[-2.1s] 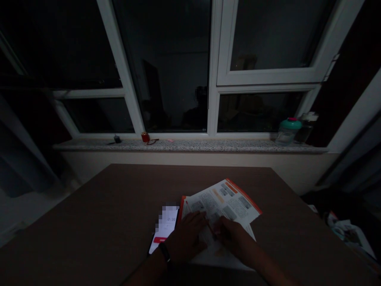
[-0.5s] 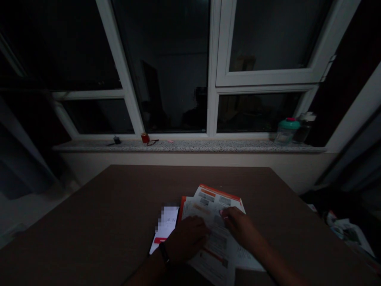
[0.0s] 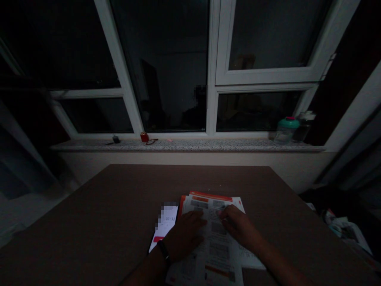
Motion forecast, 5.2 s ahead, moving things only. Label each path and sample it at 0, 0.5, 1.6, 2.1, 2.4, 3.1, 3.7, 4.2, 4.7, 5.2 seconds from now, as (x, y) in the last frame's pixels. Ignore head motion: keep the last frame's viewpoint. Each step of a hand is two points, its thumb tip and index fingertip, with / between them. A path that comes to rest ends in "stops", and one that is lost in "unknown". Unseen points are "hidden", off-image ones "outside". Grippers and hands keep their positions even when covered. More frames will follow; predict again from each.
printed paper sheet with orange border: (210, 237) (213, 240) (212, 241) (210, 241) (214, 241) (218, 243) (223, 243) (226, 236) (212, 242) (213, 242)
left hand: (199, 239)/(208, 225) (204, 243)/(213, 230) (204, 246)/(211, 227) (202, 244)/(210, 226) (204, 246)/(210, 224) (207, 251)/(212, 226) (206, 253)/(212, 223) (204, 244)/(209, 218) (198, 238)/(205, 231) (201, 240)/(208, 227)
right hand: (225, 220)/(222, 221) (228, 217)/(223, 218) (232, 209)/(226, 205) (233, 216)/(228, 204) (233, 214)/(228, 199) (230, 216)/(220, 209) (229, 226)/(218, 220) (221, 234)/(212, 223) (230, 217)/(225, 204) (232, 213)/(228, 200)

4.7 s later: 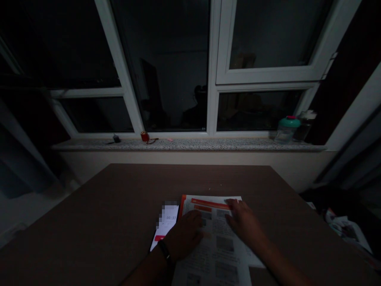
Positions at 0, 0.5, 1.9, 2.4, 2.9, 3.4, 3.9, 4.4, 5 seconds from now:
printed paper sheet with orange border: (213, 241) (214, 241) (223, 213) (224, 213) (224, 211) stops
left hand: (200, 237)/(206, 230) (203, 238)/(209, 226) (206, 239)/(213, 218) (207, 235)/(213, 231) (210, 247)/(215, 233) (210, 248)/(215, 224) (207, 235)/(218, 227) (206, 241)/(216, 222) (208, 247)/(215, 224)
right hand: (231, 216)/(226, 204) (233, 212)/(229, 199) (225, 225)/(218, 225) (225, 228)/(216, 227) (225, 224)/(217, 223) (226, 224)/(219, 224) (226, 224)/(222, 226) stops

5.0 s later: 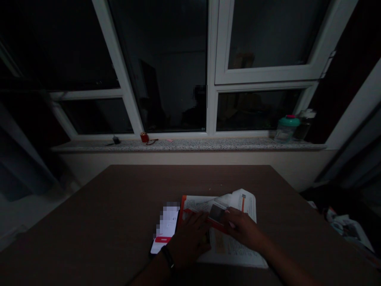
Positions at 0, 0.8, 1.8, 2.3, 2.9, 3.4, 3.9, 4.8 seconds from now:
left hand: (208, 248)/(215, 224) (208, 250)/(214, 225) (210, 253)/(215, 228) (203, 240)/(209, 221) (200, 236)/(203, 218) (199, 236)/(202, 215) stops

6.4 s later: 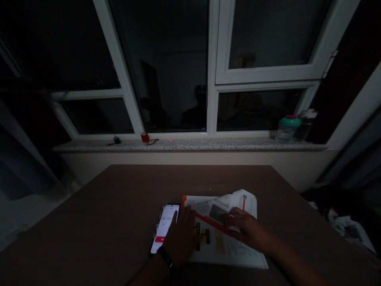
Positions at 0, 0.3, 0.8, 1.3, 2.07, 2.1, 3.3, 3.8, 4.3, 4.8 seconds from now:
left hand: (199, 235)/(197, 213) (199, 235)/(198, 213) (199, 235)/(197, 213) (199, 234)/(196, 213) (199, 237)/(197, 217) (198, 237)/(197, 217) (204, 242)/(203, 220) (201, 237)/(201, 223) (201, 237)/(201, 222) (198, 237)/(198, 222)

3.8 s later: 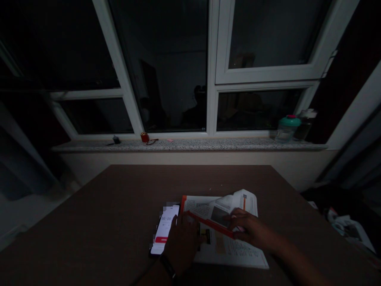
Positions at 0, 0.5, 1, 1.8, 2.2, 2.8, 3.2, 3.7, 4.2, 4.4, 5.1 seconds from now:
left hand: (201, 237)/(201, 223) (201, 237)/(201, 222) (198, 237)/(198, 222) (204, 243)/(202, 223) (202, 239)/(202, 221) (201, 239)/(201, 222) (204, 245)/(202, 220) stops

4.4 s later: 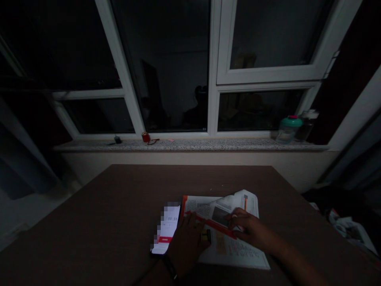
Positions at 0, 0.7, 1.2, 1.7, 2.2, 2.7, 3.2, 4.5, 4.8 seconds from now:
left hand: (207, 245)/(207, 222) (205, 246)/(207, 221) (204, 242)/(204, 220) (206, 241)/(206, 221) (209, 239)/(206, 222) (210, 238)/(207, 213) (208, 232)/(207, 216) (208, 245)/(211, 221) (208, 246)/(211, 221)

